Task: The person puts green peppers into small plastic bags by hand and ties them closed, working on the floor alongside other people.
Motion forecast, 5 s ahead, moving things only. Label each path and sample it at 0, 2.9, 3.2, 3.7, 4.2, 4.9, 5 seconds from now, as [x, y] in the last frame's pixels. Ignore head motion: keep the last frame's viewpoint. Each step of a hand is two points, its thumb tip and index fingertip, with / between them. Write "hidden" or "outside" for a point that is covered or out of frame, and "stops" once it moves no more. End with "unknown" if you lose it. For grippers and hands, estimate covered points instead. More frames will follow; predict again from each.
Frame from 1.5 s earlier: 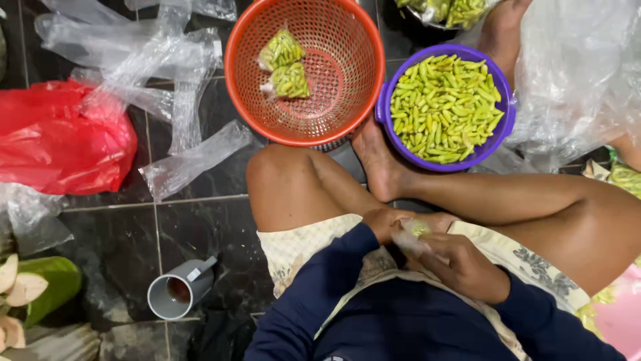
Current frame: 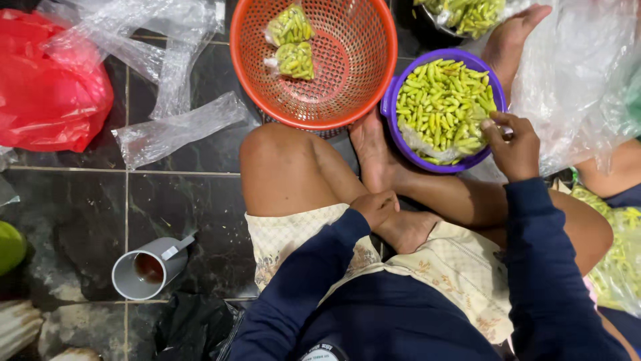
small clear plastic bag of green peppers: [293, 60] [293, 60] [293, 60] [301, 75] [411, 151] [407, 226] [408, 223]
left hand: [392, 206]/[394, 210] [398, 212]/[398, 211] [424, 224]/[404, 215] [424, 232]/[426, 221] [406, 232]/[401, 230] [399, 222]/[397, 202] [402, 220]/[398, 201]
right hand: [488, 122]/[493, 116] [565, 81]/[589, 69] [434, 83]/[454, 67] [285, 85]/[272, 78] [424, 118]/[416, 132] [405, 212]/[400, 202] [406, 211]/[400, 201]

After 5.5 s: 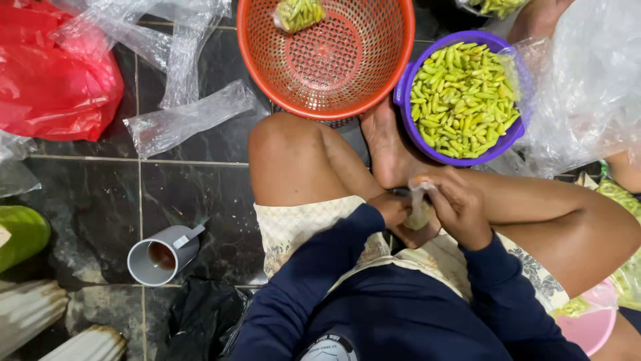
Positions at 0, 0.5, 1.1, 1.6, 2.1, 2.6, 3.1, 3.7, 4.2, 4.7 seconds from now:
small clear plastic bag of green peppers: [419, 210] [415, 193] [415, 194] [410, 192] [419, 195] [436, 218] [590, 153] [584, 85] [490, 78] [476, 48]
left hand: [413, 207]/[409, 208] [401, 187]/[404, 177] [403, 196]/[406, 184] [400, 190]/[399, 179] [426, 198]/[421, 210] [404, 190]/[419, 188] [407, 183]/[421, 169] [404, 190]/[416, 188] [402, 193]/[412, 191] [407, 196]/[413, 194]
right hand: [417, 184]/[410, 176] [434, 171]/[428, 167] [444, 147]/[442, 127] [597, 79]/[617, 53] [461, 182]/[449, 155] [445, 235]/[442, 208] [612, 158]/[625, 141] outside [572, 66]/[572, 60] [458, 45]/[475, 19]

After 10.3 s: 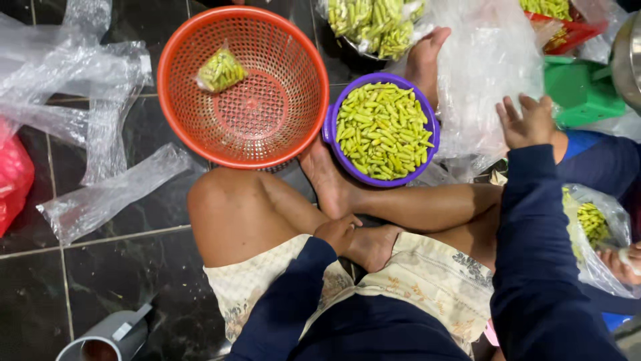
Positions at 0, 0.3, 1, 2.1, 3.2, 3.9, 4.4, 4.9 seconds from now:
small clear plastic bag of green peppers: [221, 71] [221, 71] [216, 77] [386, 233] [368, 224] [369, 230] [382, 255] [355, 251]
left hand: [351, 229]/[359, 224] [354, 231]/[361, 224] [374, 238]/[374, 235] [349, 234]/[356, 229] [347, 241]/[340, 234] [353, 253]/[344, 242] [361, 252]/[358, 242] [354, 236]/[347, 243]
right hand: [522, 99]/[532, 92] [454, 92]/[473, 73] [211, 106]/[195, 95] [380, 228]/[375, 212] [362, 245]/[359, 239] [365, 259]/[360, 258] [393, 279]/[391, 276] [370, 275]/[364, 234]

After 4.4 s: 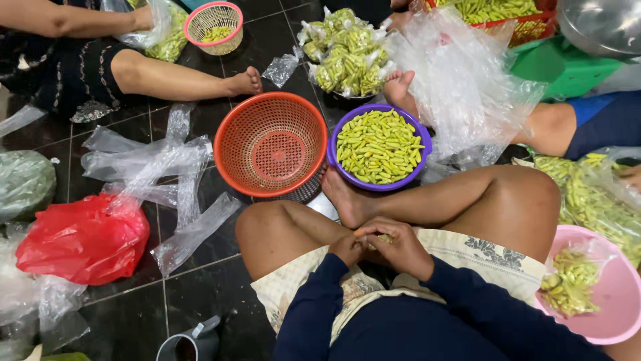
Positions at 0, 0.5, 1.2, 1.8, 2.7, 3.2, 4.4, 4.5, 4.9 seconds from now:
small clear plastic bag of green peppers: [381, 241] [371, 252] [389, 262] [382, 247] [380, 245] [380, 246] [388, 267] stops
left hand: [366, 244]/[366, 239] [367, 238]/[366, 248] [368, 240]/[371, 249] [372, 239]/[371, 246] [369, 242]/[370, 243] [369, 244]/[369, 246] [370, 245]/[370, 258] stops
right hand: [362, 237]/[357, 233] [374, 260]/[359, 224] [379, 278]/[368, 243] [383, 262]/[374, 229] [382, 260]/[371, 229] [382, 262]/[372, 230] [386, 261]/[376, 259] [385, 266]/[372, 262] [386, 269]/[374, 254]

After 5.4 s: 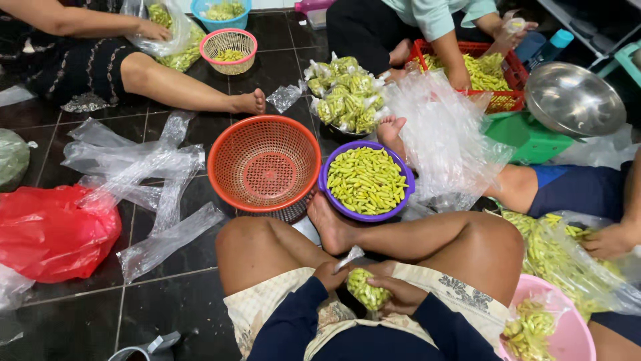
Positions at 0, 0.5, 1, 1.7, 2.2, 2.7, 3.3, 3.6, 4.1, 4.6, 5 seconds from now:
small clear plastic bag of green peppers: [367, 288] [376, 283] [394, 264] [425, 188] [389, 167] [370, 156] [386, 150] [390, 145] [391, 145] [363, 149] [343, 152]
left hand: [350, 266]/[344, 275] [354, 272]/[352, 273] [342, 264]/[351, 264] [321, 237]/[337, 229] [317, 236]/[323, 223] [316, 237]/[322, 225] [311, 234]/[322, 226] [310, 235]/[324, 228] [320, 242]/[328, 233] [331, 248]/[334, 238] [332, 243]/[338, 234]
right hand: [367, 280]/[356, 283] [381, 274]/[370, 288] [405, 273]/[392, 250] [440, 190]/[437, 173] [398, 166]/[401, 153] [388, 141]/[386, 132] [407, 124]/[412, 124] [409, 123]/[415, 118] [409, 115]/[413, 114] unknown

